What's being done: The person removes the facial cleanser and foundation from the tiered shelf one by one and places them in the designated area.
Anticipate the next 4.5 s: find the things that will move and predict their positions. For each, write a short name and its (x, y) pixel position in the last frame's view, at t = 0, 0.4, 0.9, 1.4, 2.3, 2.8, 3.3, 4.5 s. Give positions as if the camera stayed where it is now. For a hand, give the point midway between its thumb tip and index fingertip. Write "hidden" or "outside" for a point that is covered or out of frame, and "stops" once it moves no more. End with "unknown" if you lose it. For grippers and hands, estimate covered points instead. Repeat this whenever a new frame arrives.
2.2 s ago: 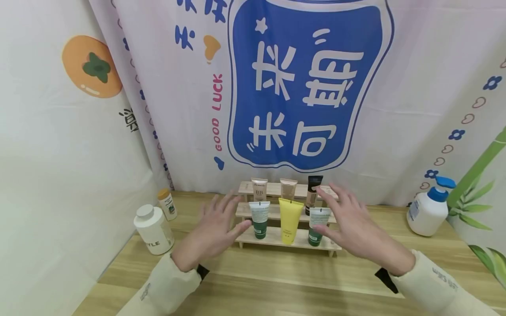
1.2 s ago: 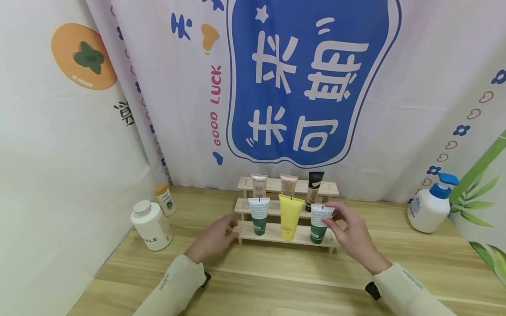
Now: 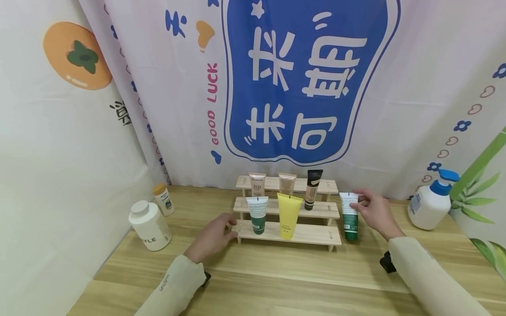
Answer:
yellow cleanser tube: (289, 216) (289, 216) (289, 216) (289, 216) (289, 216) (289, 216) (288, 217) (319, 214)
right hand: (345, 197) (337, 205) (340, 210) (348, 200) (306, 208) (289, 207) (286, 206) (319, 202)

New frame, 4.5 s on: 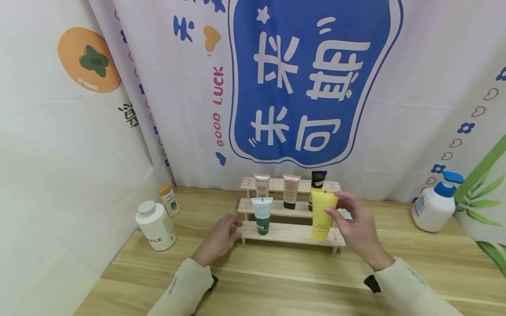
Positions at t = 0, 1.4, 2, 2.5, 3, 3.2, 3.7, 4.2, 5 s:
yellow cleanser tube: (323, 215) (370, 223) (369, 226) stops
right hand: (323, 203) (363, 201) (363, 212) (365, 212) (363, 190) (358, 192) (313, 212) (277, 212) (259, 207)

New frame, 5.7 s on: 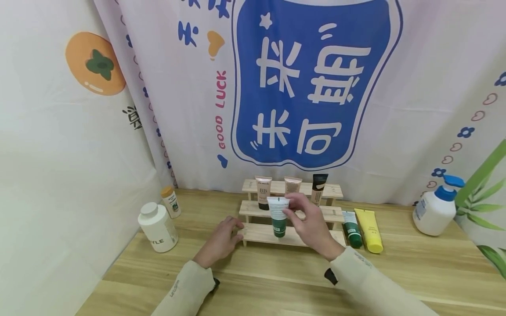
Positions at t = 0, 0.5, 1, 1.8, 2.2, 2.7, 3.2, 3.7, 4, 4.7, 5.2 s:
green and white cleanser tube: (278, 217) (314, 207) (357, 207) (393, 230) stops
black and beige foundation tube: (318, 190) (318, 190) (318, 190) (318, 190) (318, 190) (318, 190) (318, 190) (318, 190) (319, 193) (326, 198) (356, 216)
right hand: (277, 204) (314, 195) (361, 196) (387, 210) (382, 214) (385, 217) (359, 189) (318, 184) (311, 181) (322, 185) (351, 203)

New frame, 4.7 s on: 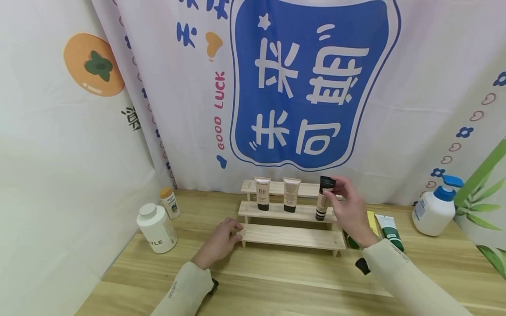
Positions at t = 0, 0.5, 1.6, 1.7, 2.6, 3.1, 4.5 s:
black and beige foundation tube: (324, 198) (355, 217) (363, 279) (364, 280) stops
right hand: (320, 185) (350, 204) (346, 253) (345, 255) (350, 255) (338, 234) (285, 184)

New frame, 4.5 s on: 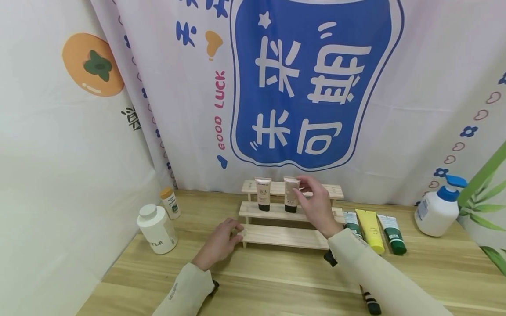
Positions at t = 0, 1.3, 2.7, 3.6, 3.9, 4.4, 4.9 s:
beige tube with black cap: (292, 195) (378, 216) (393, 288) (390, 285) stops
right hand: (286, 184) (375, 203) (378, 265) (352, 233) (315, 213) (267, 193) (258, 185)

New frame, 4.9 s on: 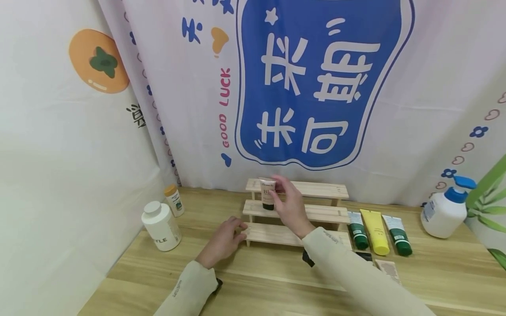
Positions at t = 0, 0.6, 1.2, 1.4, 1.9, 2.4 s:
pink BB cream tube: (268, 194) (299, 192) (360, 196) (385, 205) (433, 244) (428, 280)
right hand: (263, 184) (296, 182) (360, 185) (385, 194) (432, 228) (415, 257)

